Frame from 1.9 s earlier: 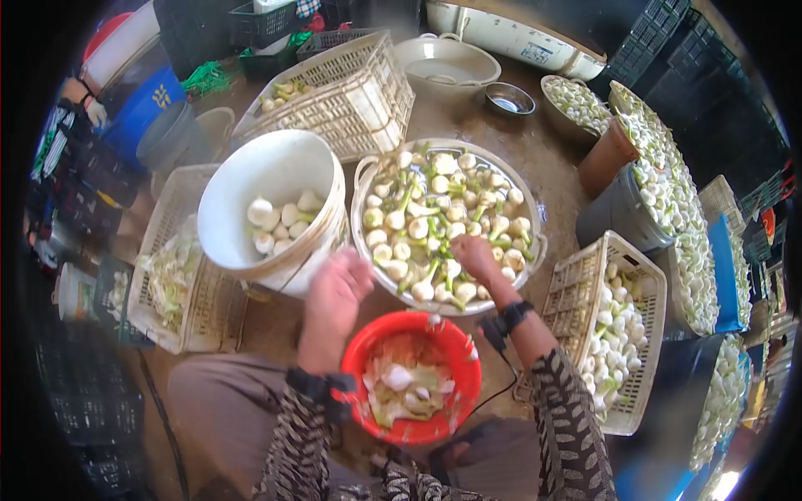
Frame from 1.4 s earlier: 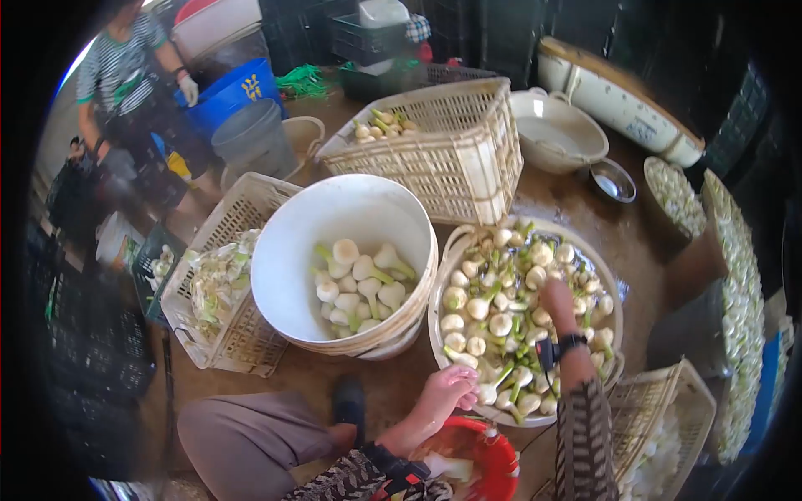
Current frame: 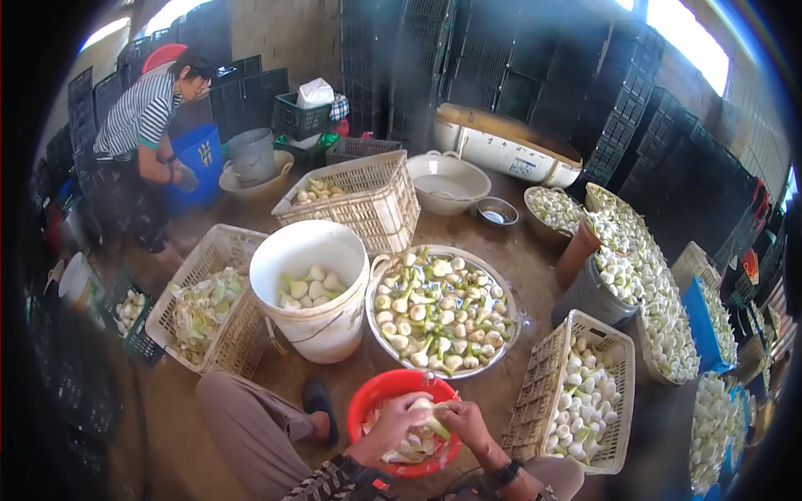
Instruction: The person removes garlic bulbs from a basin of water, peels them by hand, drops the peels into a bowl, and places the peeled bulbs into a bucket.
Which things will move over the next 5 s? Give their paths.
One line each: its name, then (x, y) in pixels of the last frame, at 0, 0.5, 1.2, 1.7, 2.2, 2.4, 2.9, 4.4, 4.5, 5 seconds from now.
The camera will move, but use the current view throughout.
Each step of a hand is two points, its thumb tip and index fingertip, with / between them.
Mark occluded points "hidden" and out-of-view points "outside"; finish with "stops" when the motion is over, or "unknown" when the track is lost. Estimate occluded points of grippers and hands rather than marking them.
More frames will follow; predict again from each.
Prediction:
garlic bulb with green stem: (422, 410) (429, 399) (421, 395) (424, 401) (407, 402) (399, 398) (318, 262) hidden hidden hidden
garlic bulb with green stem: hidden hidden hidden hidden hidden hidden hidden (442, 391) (441, 395) (410, 407)
left hand: (427, 408)/(431, 393) (433, 405)/(436, 396) (416, 396)/(421, 382) (429, 406)/(425, 386) (401, 401)/(413, 395) (385, 377)/(409, 387) (353, 309)/(365, 310) (445, 393)/(439, 378) (445, 398)/(439, 383) (394, 395)/(414, 391)
right hand: (436, 410)/(435, 406) (442, 392)/(436, 386) (442, 395)/(436, 397) (443, 400)/(440, 402) (461, 382)/(456, 385) (466, 381)/(463, 381) (447, 341)/(445, 338) (454, 392)/(455, 384) (455, 397)/(455, 392) (454, 401)/(456, 389)

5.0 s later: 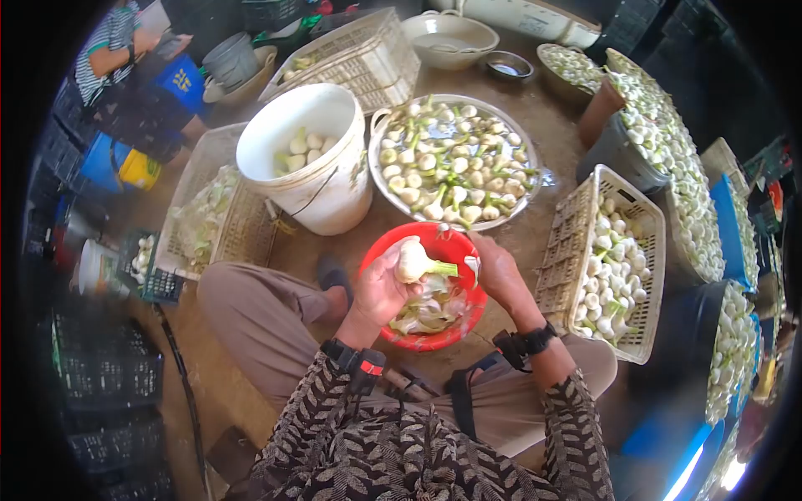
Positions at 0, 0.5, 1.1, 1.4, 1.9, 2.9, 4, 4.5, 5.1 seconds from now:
garlic bulb with green stem: (415, 261) (423, 272) (438, 265) (432, 262) (428, 267) (418, 267) (310, 128) hidden hidden
garlic bulb with green stem: hidden hidden hidden hidden hidden hidden hidden (446, 211) (447, 254)
left hand: (395, 246)/(419, 240) (421, 265)/(428, 256) (431, 268)/(434, 246) (429, 272)/(427, 251) (413, 260)/(435, 243) (400, 259)/(422, 246) (412, 193)/(414, 191) (442, 202)/(443, 207) (437, 249)/(438, 238)
right hand: (469, 254)/(470, 239) (445, 263)/(449, 266) (448, 252)/(444, 260) (439, 262)/(438, 268) (461, 239)/(452, 237) (463, 232)/(464, 248) (495, 169)/(498, 172) (458, 219)/(463, 222) (449, 248)/(456, 253)

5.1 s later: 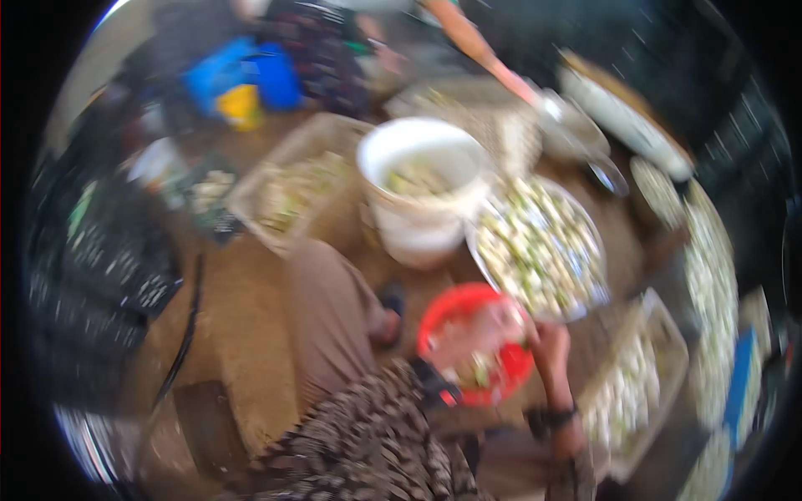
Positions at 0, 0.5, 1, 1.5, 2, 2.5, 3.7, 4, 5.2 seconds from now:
garlic bulb with green stem: (524, 328) (515, 337) (517, 333) (513, 323) (507, 330) (444, 178) hidden hidden hidden
garlic bulb with green stem: hidden hidden hidden hidden hidden hidden (532, 293) (527, 314) (501, 326)
left hand: (521, 322)/(524, 313) (516, 331)/(526, 321) (520, 332)/(528, 325) (511, 320)/(520, 308) (504, 342)/(518, 320) (450, 186)/(459, 189) (530, 296)/(526, 278) (526, 320)/(523, 298) (506, 330)/(512, 310)
right hand: (525, 324)/(528, 330) (532, 333)/(524, 334) (562, 323)/(553, 324) (532, 328)/(529, 331) (574, 316)/(567, 316) (547, 304)/(549, 301) (544, 304)/(545, 296) (539, 326)/(542, 327) (514, 334)/(511, 331)

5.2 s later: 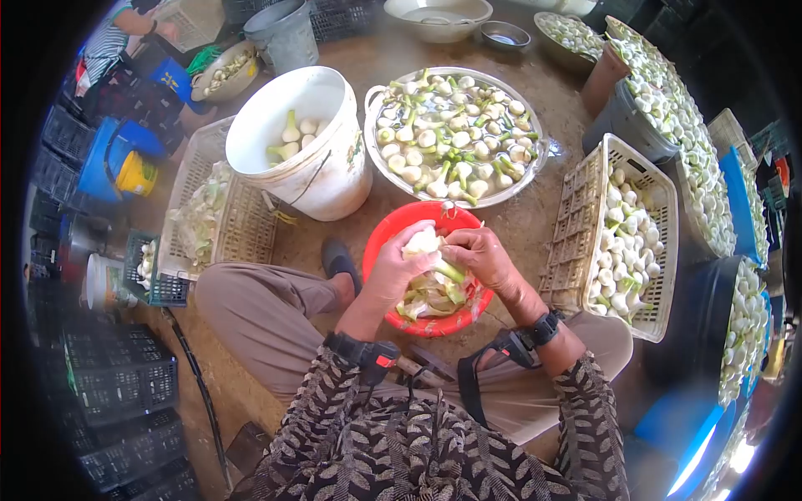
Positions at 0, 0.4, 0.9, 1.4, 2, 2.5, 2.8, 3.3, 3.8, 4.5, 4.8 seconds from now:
garlic bulb with green stem: (424, 245) (426, 240) (423, 237) (437, 218) (462, 211) (433, 227) (431, 223) (296, 116) hidden hidden hidden
garlic bulb with green stem: hidden hidden hidden hidden hidden hidden hidden hidden hidden (449, 186) (438, 214)
left hand: (427, 250)/(429, 222) (417, 234)/(429, 221) (405, 221)/(415, 219) (421, 227)/(417, 221) (425, 239)/(426, 243) (416, 231)/(414, 239) (394, 234)/(391, 226) (441, 253)/(436, 239) (423, 175)/(421, 154) (442, 160)/(444, 167) (436, 193)/(443, 204)
right hand: (443, 248)/(440, 245) (468, 217)/(463, 216) (429, 244)/(431, 226) (452, 219)/(451, 212) (485, 200)/(475, 202) (451, 228)/(447, 220) (457, 224)/(447, 216) (364, 127)/(360, 111) (458, 126)/(463, 125) (455, 181)/(464, 185) (452, 222)/(460, 226)

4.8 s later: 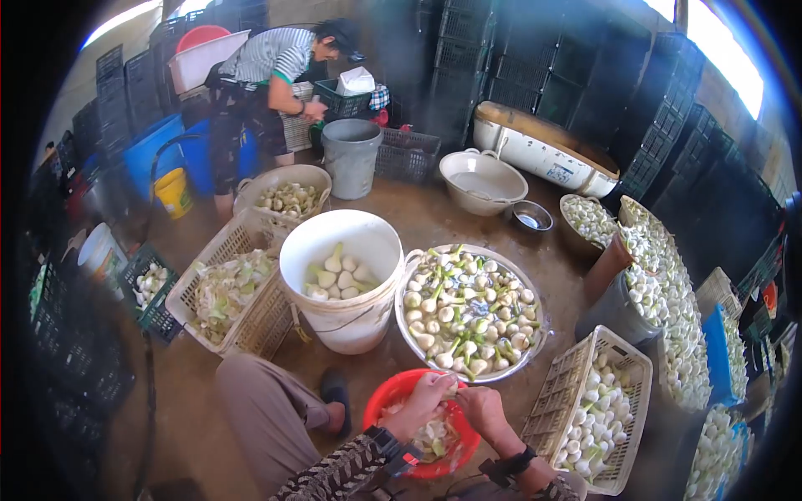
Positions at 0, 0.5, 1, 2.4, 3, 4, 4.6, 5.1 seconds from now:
garlic bulb with green stem: (450, 387) (450, 402) (454, 412) (420, 373) hidden hidden hidden hidden
garlic bulb with green stem: hidden hidden hidden hidden hidden (453, 384) (448, 408) (448, 407)
left hand: (453, 371)/(455, 380) (449, 391)/(457, 388) (449, 405)/(455, 404) (407, 368)/(427, 365) (448, 345)/(452, 343) (447, 377)/(446, 382) (450, 412)/(448, 401) (449, 409)/(458, 399)
right hand: (459, 396)/(464, 400) (469, 401)/(467, 404) (461, 405)/(455, 409) (447, 417)/(441, 411) (480, 324)/(486, 311) (443, 393)/(445, 393) (457, 407)/(456, 410) (463, 398)/(460, 399)

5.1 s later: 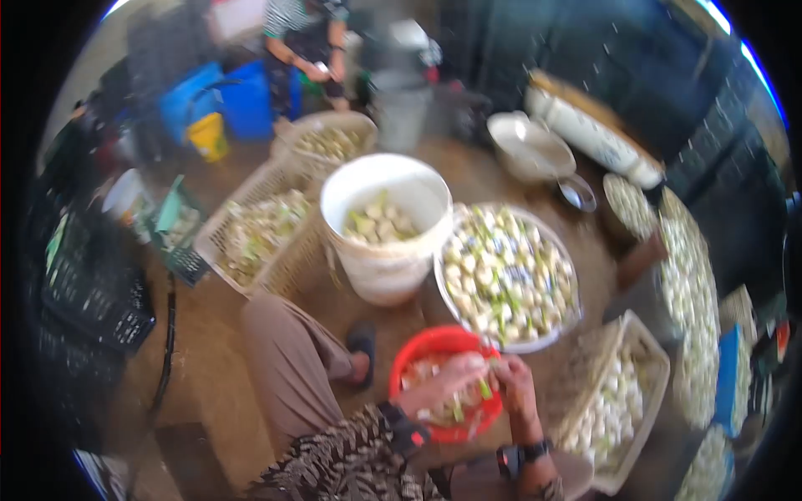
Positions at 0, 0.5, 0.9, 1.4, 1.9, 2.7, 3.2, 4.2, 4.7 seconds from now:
garlic bulb with green stem: (480, 371) (464, 356) (458, 341) (465, 359) (458, 329) (373, 241) hidden hidden hidden
garlic bulb with green stem: hidden hidden hidden hidden hidden hidden (497, 335) (475, 368) (486, 367)
left hand: (483, 373)/(493, 363) (473, 357)/(476, 343) (460, 336)/(467, 330) (479, 373)/(487, 345) (459, 320)/(468, 309) (477, 306)/(479, 305) (498, 317)/(501, 328) (481, 365)/(484, 353) (484, 364)/(490, 360)
right hand: (499, 364)/(496, 363) (482, 365)/(473, 378) (471, 381)/(473, 383) (496, 360)/(493, 367) (471, 376)/(472, 377) (529, 318)/(529, 320) (503, 343)/(507, 344) (488, 375)/(487, 379) (518, 362)/(508, 359)

